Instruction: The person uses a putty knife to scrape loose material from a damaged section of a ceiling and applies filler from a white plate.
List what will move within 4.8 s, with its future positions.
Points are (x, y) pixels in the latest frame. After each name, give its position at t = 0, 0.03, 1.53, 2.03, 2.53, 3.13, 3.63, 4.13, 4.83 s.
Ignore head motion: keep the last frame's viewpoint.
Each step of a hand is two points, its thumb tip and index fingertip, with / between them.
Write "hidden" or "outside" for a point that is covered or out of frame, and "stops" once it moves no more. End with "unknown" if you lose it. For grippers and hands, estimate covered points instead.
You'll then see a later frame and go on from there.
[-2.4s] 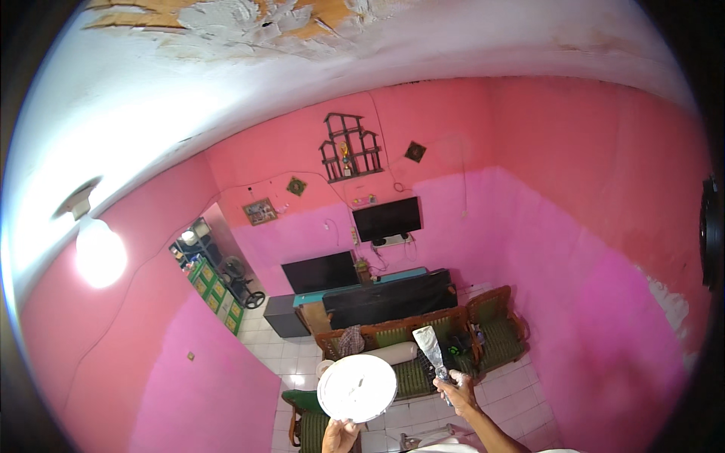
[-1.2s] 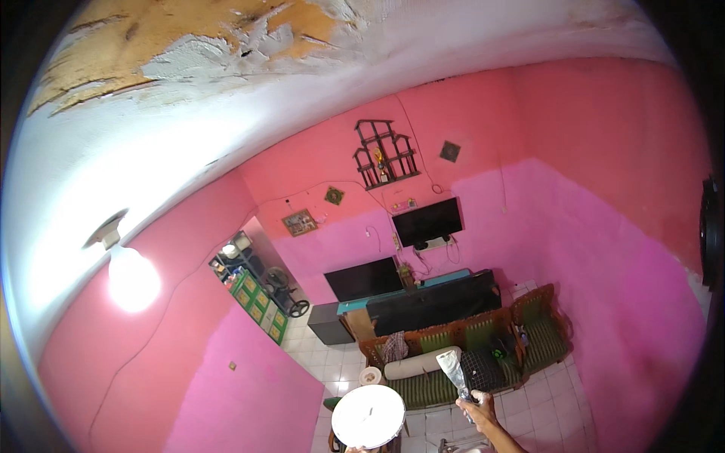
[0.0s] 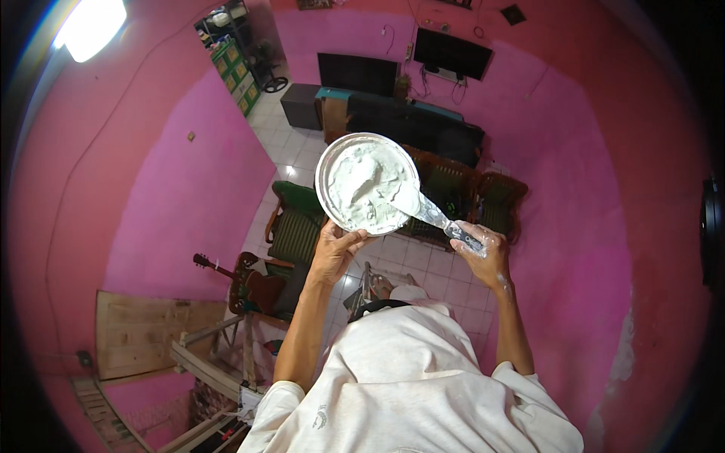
round white plate of filler: (367, 185) (368, 184) (380, 206) (386, 193) (383, 200) (512, 23) outside outside outside
metal putty knife with dark handle: (438, 219) (437, 218) (430, 208) (434, 216) (419, 257) hidden hidden hidden hidden
left hand: (363, 232)/(357, 206) (362, 233)/(356, 207) (352, 238)/(361, 215) (352, 221)/(364, 203) (333, 202)/(356, 191) outside unknown
right hand: (455, 243)/(461, 223) (453, 241)/(458, 222) (452, 224)/(450, 203) (452, 236)/(453, 215) (445, 280)/(448, 278) unknown

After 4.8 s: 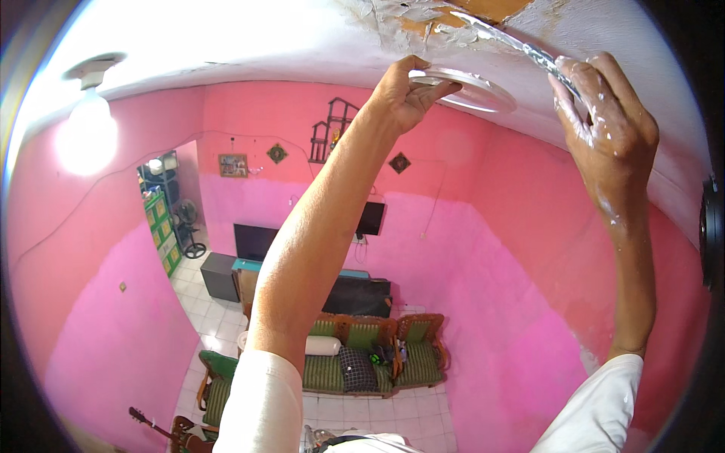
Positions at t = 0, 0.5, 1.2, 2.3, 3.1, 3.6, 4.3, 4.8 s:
round white plate of filler: (463, 89) (458, 93) (440, 151) (448, 132) (352, 250) (331, 256) (313, 247) (306, 253)
metal putty knife with dark handle: (527, 50) (502, 83) (486, 85) (468, 53) (494, 204) (443, 165) (359, 266) (394, 266)
left hand: (424, 61)/(437, 80) (416, 70)/(431, 88) (398, 130)/(414, 144) (404, 105)/(422, 123) (296, 255)/(312, 251) (287, 267)/(300, 256) (302, 272)/(300, 262) (298, 279)/(295, 273)
right hand: (562, 77)/(561, 61) (534, 105)/(539, 97) (504, 111)/(505, 108) (479, 74)/(484, 71) (489, 232)/(476, 227) (453, 185)/(431, 172) (379, 290)/(376, 270) (406, 280)/(404, 269)

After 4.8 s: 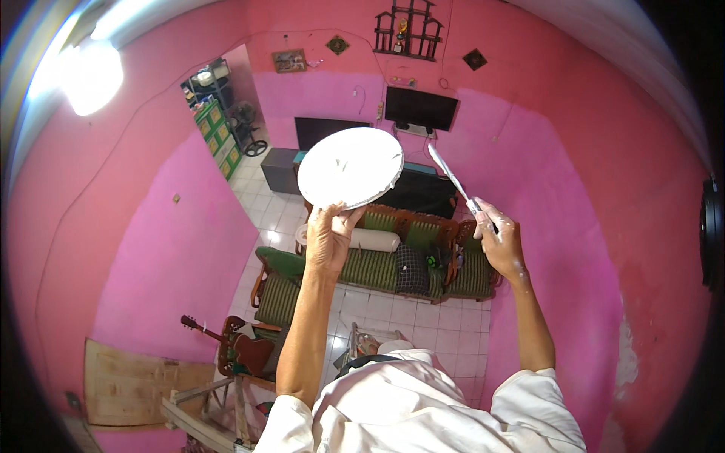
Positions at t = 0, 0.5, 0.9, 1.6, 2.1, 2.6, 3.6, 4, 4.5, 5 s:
round white plate of filler: (350, 169) (335, 169) (341, 175) (356, 187) (342, 191) (340, 190) (334, 188) (333, 190) (337, 192) (348, 194)
metal putty knife with dark handle: (464, 194) (409, 222) (420, 187) (411, 165) (425, 170) (418, 170) (410, 181) (407, 206) (409, 204) (401, 202)
left hand: (338, 204)/(336, 193) (342, 211)/(327, 191) (344, 210)/(332, 193) (341, 221)/(340, 205) (340, 225)/(333, 211) (345, 224)/(334, 208) (343, 224)/(330, 207) (343, 222)/(331, 207) (341, 225)/(333, 212) (340, 229)/(336, 212)
right hand: (477, 216)/(476, 199) (438, 241)/(431, 223) (445, 195)/(440, 182) (433, 161)/(431, 167) (440, 169)/(445, 184) (433, 168)/(442, 178) (426, 182)/(428, 186) (424, 206)/(426, 210) (425, 207)/(426, 217) (416, 200)/(417, 208)

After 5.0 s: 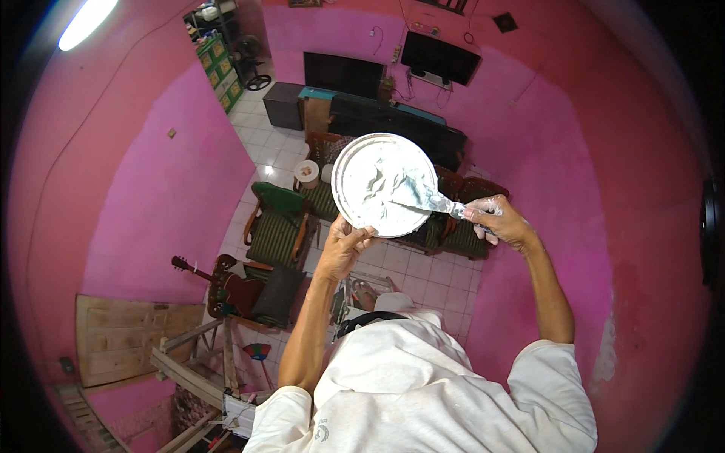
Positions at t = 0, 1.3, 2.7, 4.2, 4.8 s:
round white plate of filler: (384, 185) (555, 61) hidden hidden hidden
metal putty knife with dark handle: (446, 206) (624, 128) hidden hidden hidden
left hand: (371, 229)/(365, 202) (501, 41)/(519, 42) unknown
right hand: (466, 211)/(462, 216) (628, 180)/(636, 148) unknown

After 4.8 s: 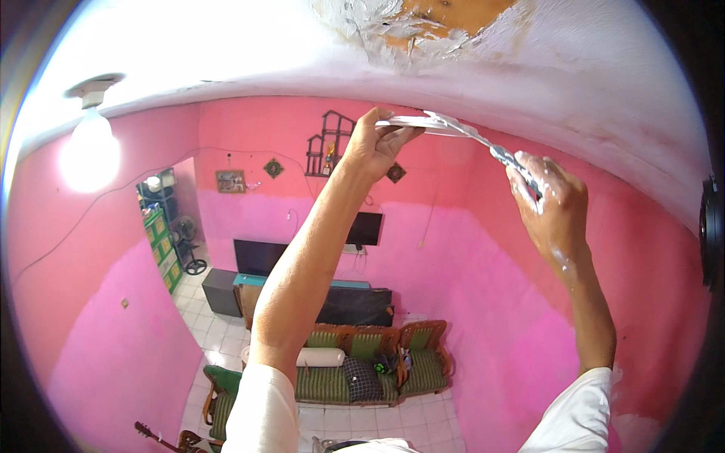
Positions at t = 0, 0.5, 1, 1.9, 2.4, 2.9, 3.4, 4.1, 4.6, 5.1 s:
round white plate of filler: (428, 126) (413, 167) (375, 207) (373, 244) (370, 247) (370, 248) (373, 253) (385, 249) (436, 124) (466, 71)
metal putty knife with dark handle: (491, 146) (481, 193) (455, 243) (452, 246) (445, 264) (439, 270) (439, 272) (435, 254) (476, 96) (501, 20)
left hand: (386, 110)/(405, 122) (378, 158)/(390, 162) (362, 222)/(366, 210) (365, 268)/(364, 257) (373, 272)/(364, 257) (382, 275)/(370, 261) (376, 279)/(367, 266) (372, 267)/(372, 258) (406, 118)/(416, 119) (432, 48)/(450, 68)
right hand: (515, 173)/(521, 160) (502, 216)/(509, 202) (478, 260)/(482, 246) (471, 258)/(468, 250) (465, 274)/(462, 263) (454, 284)/(454, 273) (457, 282)/(455, 271) (452, 265)/(455, 255) (496, 113)/(502, 105) (525, 30)/(531, 21)

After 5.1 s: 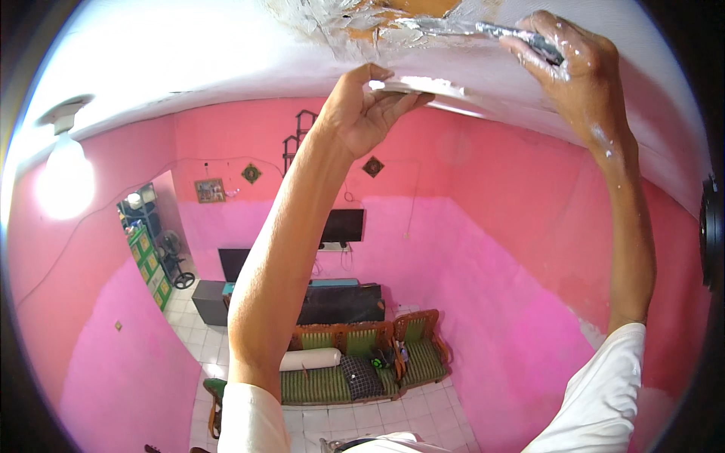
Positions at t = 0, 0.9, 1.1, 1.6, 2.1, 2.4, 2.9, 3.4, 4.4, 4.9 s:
round white plate of filler: (431, 95) (427, 110) (427, 113) (411, 130) (415, 132) (407, 141) (398, 152) (398, 159) (403, 163) (366, 275)
metal putty knife with dark handle: (478, 29) (482, 47) (533, 59) (433, 64) (482, 62) (433, 89) (433, 68) (490, 48) (503, 57) (438, 290)
left hand: (384, 70)/(411, 91) (381, 85)/(403, 104) (378, 87)/(400, 107) (365, 105)/(386, 123) (367, 109)/(389, 128) (362, 120)/(382, 134) (351, 133)/(372, 149) (349, 141)/(372, 155) (346, 142)/(373, 156) (313, 281)/(335, 275)
right hand: (514, 43)/(525, 30) (520, 77)/(528, 64) (570, 107)/(588, 94) (454, 96)/(452, 82) (512, 99)/(527, 96) (456, 114)/(454, 105) (451, 89)/(452, 83) (519, 94)/(533, 83) (546, 107)/(568, 101) (459, 312)/(460, 313)

